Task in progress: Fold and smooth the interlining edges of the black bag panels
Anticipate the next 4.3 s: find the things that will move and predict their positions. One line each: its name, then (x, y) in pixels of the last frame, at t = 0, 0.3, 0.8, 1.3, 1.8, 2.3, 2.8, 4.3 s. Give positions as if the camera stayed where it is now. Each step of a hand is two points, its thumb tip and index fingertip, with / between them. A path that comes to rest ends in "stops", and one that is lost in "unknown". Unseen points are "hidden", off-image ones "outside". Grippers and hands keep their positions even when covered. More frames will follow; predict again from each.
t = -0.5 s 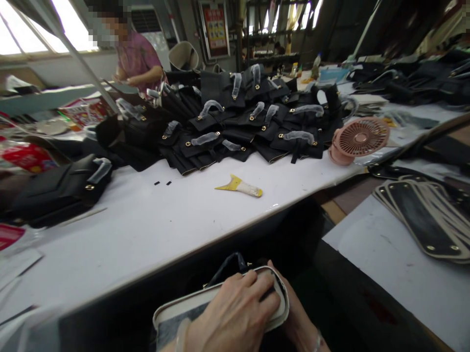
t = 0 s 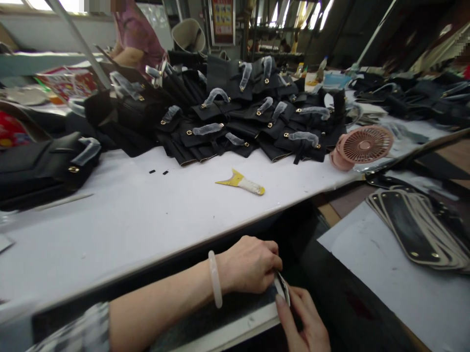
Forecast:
black bag with white-edged interlining base: (224, 318) (222, 312) (229, 303) (232, 305) (236, 304) (220, 313) (210, 317) (212, 324)
left hand: (271, 272)/(277, 278) (270, 271)/(280, 278) (269, 272)/(283, 273) (272, 275)/(281, 282) (270, 275)/(278, 282) (267, 274)/(278, 280) (204, 283)/(219, 252) (139, 325)/(158, 303)
right hand: (282, 298)/(276, 282) (280, 292)/(271, 287) (284, 287)/(276, 294) (280, 295)/(271, 295) (281, 281)/(266, 280) (268, 277)/(267, 295) (269, 275)/(261, 266) (267, 275)/(263, 264)

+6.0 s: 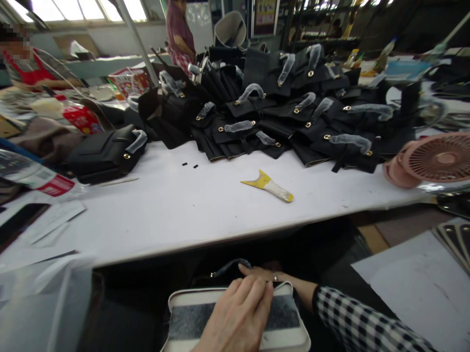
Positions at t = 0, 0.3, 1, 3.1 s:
black bag with white-edged interlining base: (231, 315) (229, 315) (233, 323) (216, 323)
left hand: (266, 309)/(274, 286) (274, 311)/(270, 285) (260, 331)/(269, 317) (204, 263)/(203, 270)

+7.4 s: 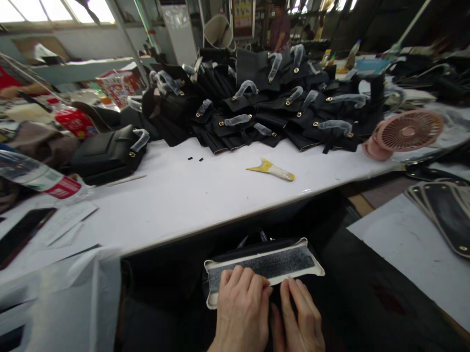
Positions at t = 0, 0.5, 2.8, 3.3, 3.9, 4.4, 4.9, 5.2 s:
black bag with white-edged interlining base: (263, 272) (264, 269) (257, 275) (258, 274) (273, 257) (260, 263) (270, 265) (268, 267)
yellow forked scraper tool: (271, 169) (271, 169) (271, 169) (271, 169) (271, 169) (302, 176) (319, 240) (333, 299)
left hand: (261, 285)/(268, 295) (243, 288)/(244, 294) (257, 204)/(267, 209) (359, 251)/(325, 276) (351, 265)/(317, 271) (320, 271)/(324, 267) (319, 273)/(332, 274) (321, 272)/(333, 266)
right hand: (278, 308)/(285, 287) (258, 312)/(261, 292) (293, 254)/(286, 260) (315, 262)/(308, 267) (319, 185)/(319, 192) (305, 184)/(302, 183) unknown

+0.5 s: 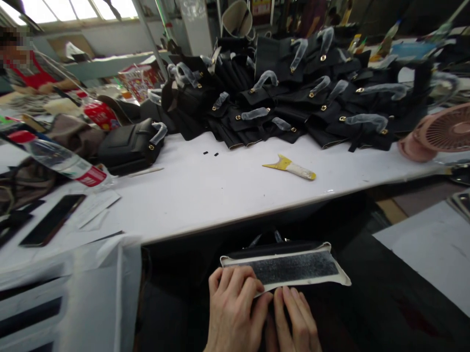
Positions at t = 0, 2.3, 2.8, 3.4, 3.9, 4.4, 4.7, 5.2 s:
black bag with white-edged interlining base: (283, 272) (271, 275) (274, 275) (291, 260) (278, 265) (289, 268) stops
yellow forked scraper tool: (290, 167) (290, 167) (290, 167) (290, 167) (326, 175) (344, 247) (360, 313) (350, 307)
left hand: (261, 289)/(262, 296) (280, 204)/(288, 210) (396, 264)/(353, 287) (385, 279)/(343, 281) (349, 281)/(351, 277) (346, 283)/(359, 285) (348, 282)/(358, 276) (347, 279)/(359, 271)
right hand: (275, 315)/(280, 295) (311, 258)/(302, 263) (337, 269)/(328, 273) (347, 187)/(345, 194) (329, 184)/(325, 183) unknown

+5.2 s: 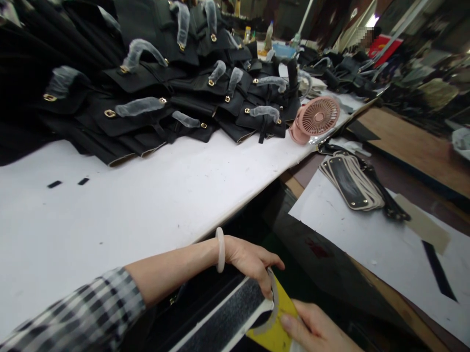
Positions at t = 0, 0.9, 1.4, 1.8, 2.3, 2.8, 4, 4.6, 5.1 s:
black bag with white-edged interlining base: (220, 321) (198, 349) outside (213, 349) (226, 334) (214, 344) (223, 343) outside (211, 351)
yellow forked scraper tool: (283, 327) (254, 325) (317, 319) (272, 277) (242, 252) (259, 247) (272, 270) (275, 283) (289, 278)
left hand: (274, 306)/(284, 266) (280, 301)/(283, 258) (261, 269)/(258, 260) (257, 279)/(261, 270) (255, 277)/(263, 276) (249, 277)/(252, 290) (248, 274)/(251, 269) (254, 280)/(257, 279) (242, 275)/(248, 281)
right hand: (277, 313)/(276, 332) (252, 302)/(246, 331) (297, 306)/(292, 345) (268, 263)/(250, 265) (241, 258)/(241, 271) (248, 246)/(255, 252) (250, 253)/(261, 252) (253, 261)/(263, 262) (271, 258)/(280, 274)

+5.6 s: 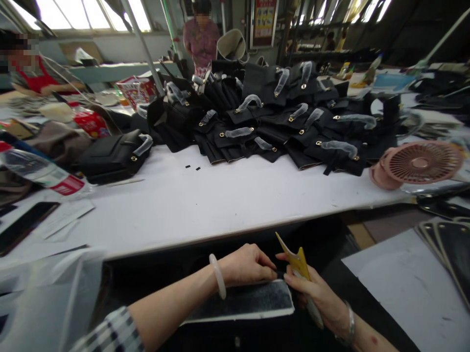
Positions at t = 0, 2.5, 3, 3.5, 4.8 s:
black bag with white-edged interlining base: (236, 305) hidden (209, 299) (192, 306) (196, 316)
yellow forked scraper tool: (303, 274) (178, 275) (181, 276) (193, 274) (207, 287)
right hand: (285, 273)/(280, 259) (158, 294)/(176, 280) (160, 292)/(179, 279) (166, 290)/(180, 285) (182, 278)/(203, 279)

